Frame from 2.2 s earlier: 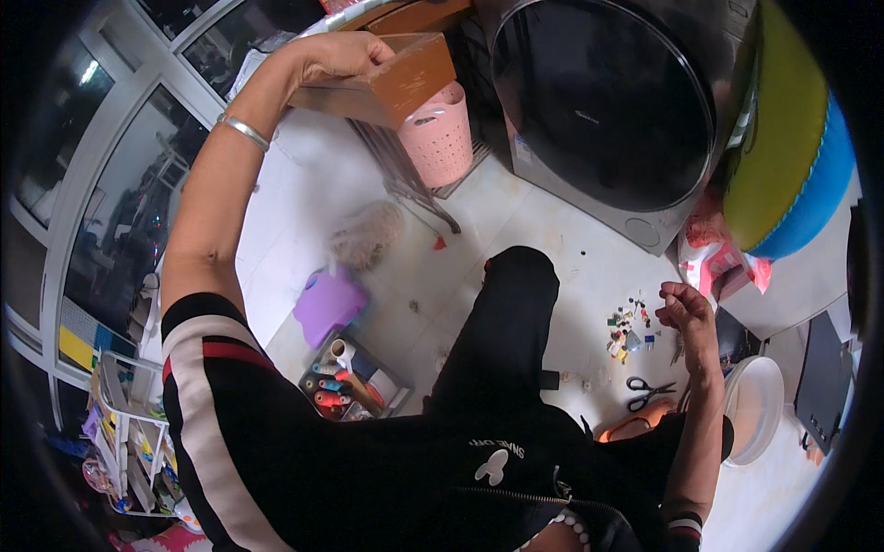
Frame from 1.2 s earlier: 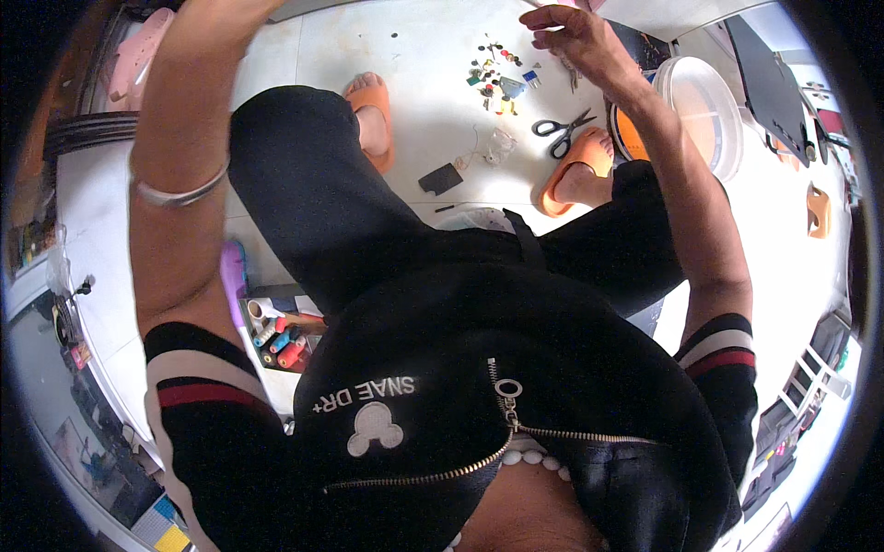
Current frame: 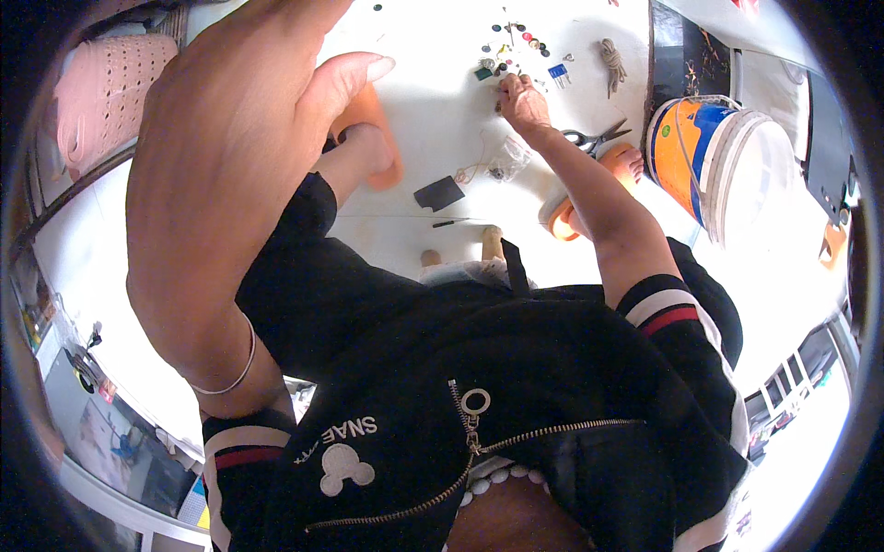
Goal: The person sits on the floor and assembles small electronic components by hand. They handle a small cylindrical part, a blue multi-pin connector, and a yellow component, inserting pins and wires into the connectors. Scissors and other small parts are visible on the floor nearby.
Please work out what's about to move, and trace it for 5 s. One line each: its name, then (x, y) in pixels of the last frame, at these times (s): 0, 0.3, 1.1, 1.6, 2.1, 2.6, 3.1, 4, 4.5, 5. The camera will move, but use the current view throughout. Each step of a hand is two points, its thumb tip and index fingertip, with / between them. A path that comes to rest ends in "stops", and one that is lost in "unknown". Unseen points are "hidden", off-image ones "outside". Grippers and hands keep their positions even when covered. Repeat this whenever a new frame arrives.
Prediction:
small green card packet: (483, 73) (483, 73) (547, 5) (655, 57) outside hidden hidden hidden hidden (598, 123)
metal bobbin with red thread: hidden hidden (522, 5) (655, 100) (678, 144) (717, 117) (731, 186) (720, 200) (714, 223) (748, 220)
round black button: hidden hidden hidden (669, 162) (683, 178) (707, 201) hidden hidden hidden hidden
left hand: (406, 54)/outside (350, 71)/outside (454, 3)/outside (670, 164)/(674, 112) outside (726, 170)/(713, 97) (700, 196)/(729, 154) (700, 224)/(733, 186) (725, 249)/(720, 196) (739, 242)/(759, 187)
right hand: (505, 95)/(506, 82) (500, 76)/(498, 58) (561, 17)/outside (720, 146)/(667, 122) (791, 146)/(680, 86) (821, 200)/(725, 118) (756, 232)/(711, 189) (745, 234)/(724, 201) (732, 242)/(726, 221) (775, 232)/(774, 194)

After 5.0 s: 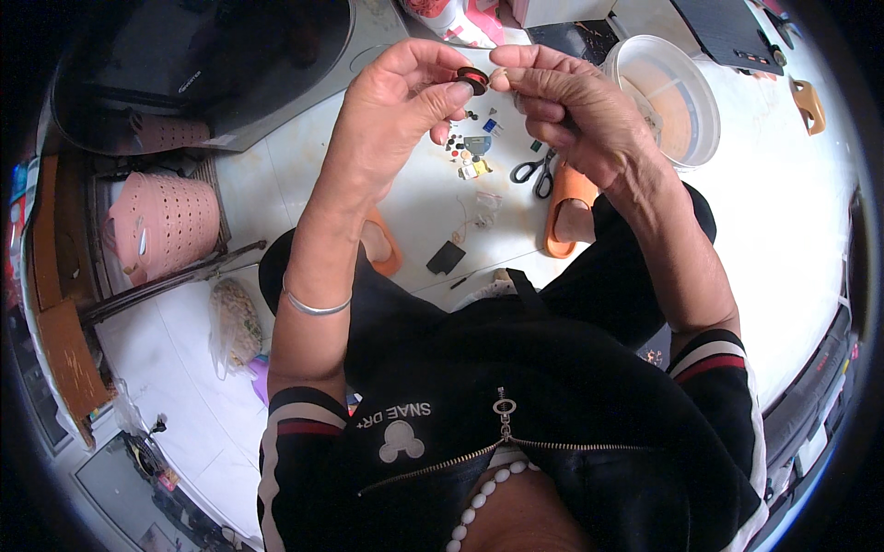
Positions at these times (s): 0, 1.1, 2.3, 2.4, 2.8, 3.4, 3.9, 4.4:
metal bobbin with red thread: (471, 80) (401, 62) (393, 94) (406, 81) (434, 87) hidden hidden hidden
perforated silver bobbin: hidden (390, 86) (388, 100) (400, 103) (420, 115) hidden hidden hidden
left hand: (469, 89)/(465, 66) (376, 38)/(418, 32) (361, 38)/(411, 47) (371, 43)/(425, 52) (364, 48)/(443, 60) (72, 375)/(59, 324) (54, 353)/(52, 334) (76, 271)/(67, 205)
right hand: (520, 69)/(502, 58) (574, 42)/(518, 45) (701, 91)/(694, 91) (690, 90)/(686, 93) (569, 128)/(565, 128) (501, 181)/(504, 188) (504, 174)/(510, 179) (505, 182)/(502, 182)

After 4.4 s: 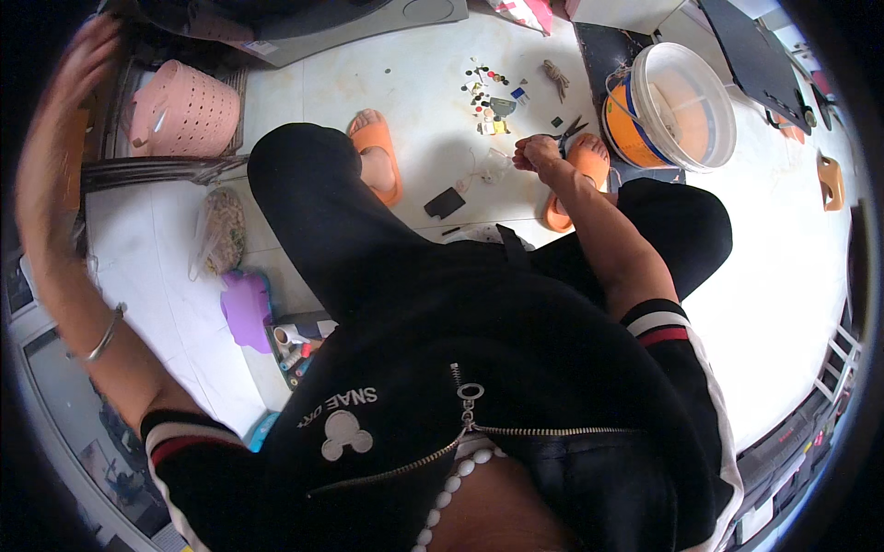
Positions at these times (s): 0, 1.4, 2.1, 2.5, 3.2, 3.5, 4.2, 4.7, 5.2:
long metal needle: hidden hidden hidden (463, 36) outside outside outside outside outside
left hand: (131, 26)/outside (360, 27)/(365, 9) (375, 41)/(375, 18) (390, 15)/outside outside outside outside outside outside
right hand: (517, 145)/(514, 145) (489, 107)/(493, 108) (481, 85)/(487, 89) (468, 41)/(467, 44) outside outside (507, 7)/(490, 10) (522, 13)/(506, 7) (511, 9)/(503, 5)

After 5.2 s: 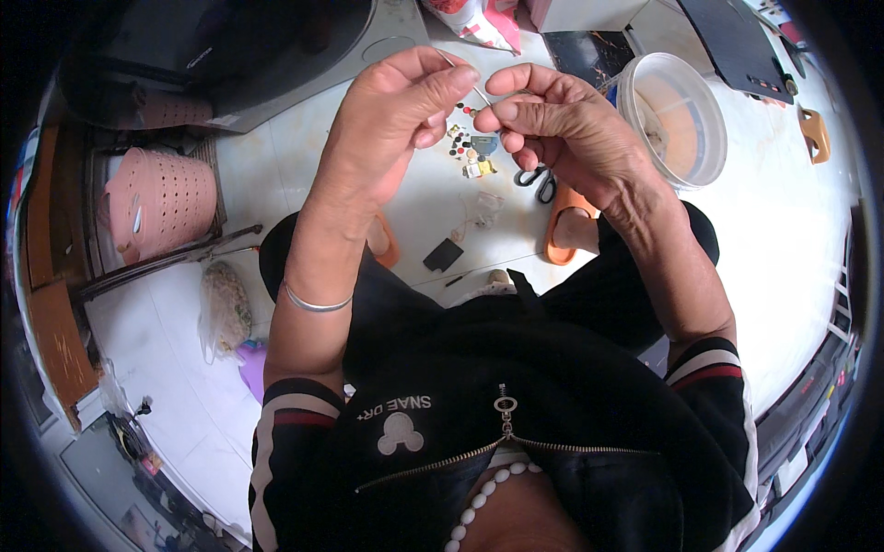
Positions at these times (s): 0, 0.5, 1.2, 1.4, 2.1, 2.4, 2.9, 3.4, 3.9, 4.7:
long metal needle: (470, 83) (454, 76) (472, 86) (475, 86) (473, 72) (476, 79) (471, 75) (477, 71) (502, 80) (588, 86)
left hand: (465, 70)/(467, 76) (445, 63)/(456, 70) (474, 83)/(479, 83) (421, 53)/(435, 56) (485, 88)/(481, 87) (457, 66)/(456, 64) (492, 81)/(495, 87) (420, 52)/(438, 58) (473, 72)/(471, 84) (452, 190)/(451, 186)
right hand: (505, 104)/(492, 92) (515, 91)/(505, 106) (500, 115)/(490, 122) (500, 116)/(497, 123) (501, 106)/(499, 115) (498, 108)/(495, 117) (500, 100)/(490, 117) (507, 101)/(496, 119) (506, 90)/(504, 111) (621, 95)/(592, 93)

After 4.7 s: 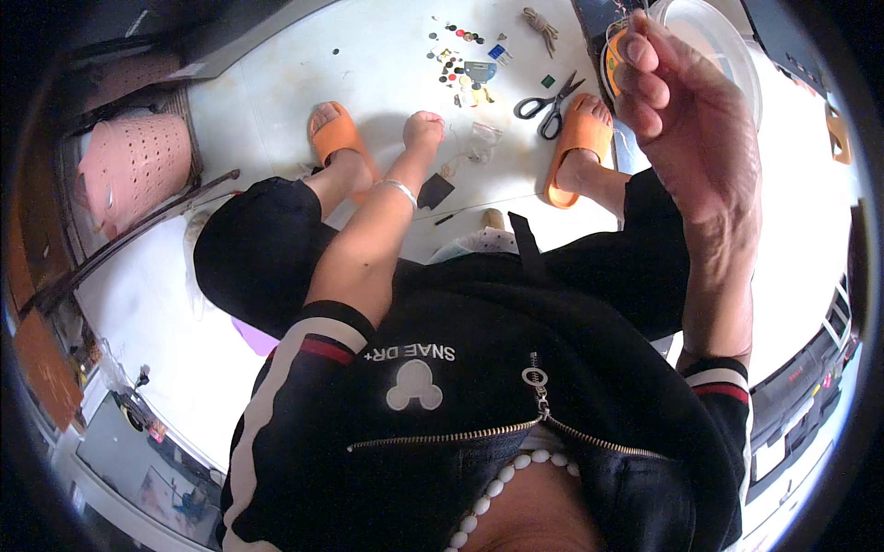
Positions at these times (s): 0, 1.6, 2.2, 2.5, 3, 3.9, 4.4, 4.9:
long metal needle: (622, 11) (649, 17) outside hidden hidden hidden hidden hidden
round metal needle plate: (479, 72) (482, 48) outside outside (530, 378) outside hidden hidden
left hand: (442, 121)/(441, 117) (484, 73)/(479, 73) (434, 36)/(451, 29) (447, 103)/(468, 95) (475, 67)/(465, 64) (103, 311)/(104, 293) (43, 391)/(40, 386) (49, 358)/(48, 352)
right hand: (670, 32)/(627, 21) (651, 31)/(627, 38) (608, 13)/(592, 10) (461, 73)/(459, 62) (507, 50)/(528, 91) (372, 85)/(399, 94) (400, 60)/(415, 83) (391, 63)/(405, 82)

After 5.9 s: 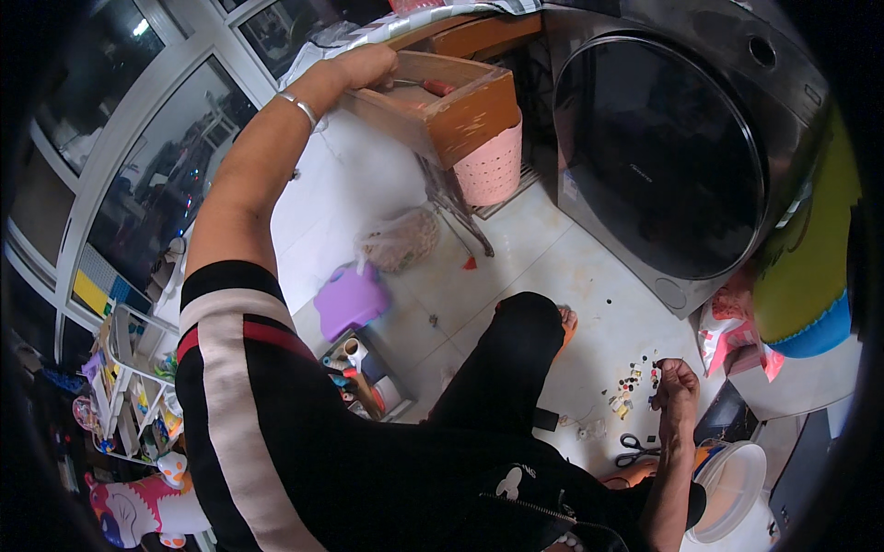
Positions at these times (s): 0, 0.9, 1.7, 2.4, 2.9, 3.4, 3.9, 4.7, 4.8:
long metal needle: hidden (693, 365) (681, 404) (676, 299) (678, 311) hidden hidden hidden hidden
blue needle packet: (653, 399) (653, 399) (653, 399) (653, 399) (653, 398) (686, 362) (712, 386) (720, 395) (719, 397)
left hand: (385, 79)/(386, 80) (572, 115)/(573, 103) (688, 395)/(683, 395) (681, 285)/(688, 290) (687, 297)/(693, 303) (707, 320)/(704, 327) (701, 381)/(691, 382) (702, 397)/(692, 393) (699, 400)/(689, 395)
right hand: (670, 359)/(661, 367) (695, 364)/(686, 361) (726, 400)/(721, 397) (647, 406)/(656, 413) (642, 405)/(648, 410) (687, 368)/(685, 368) (720, 392)/(720, 381) (711, 401)/(705, 400) (711, 402)/(705, 400)

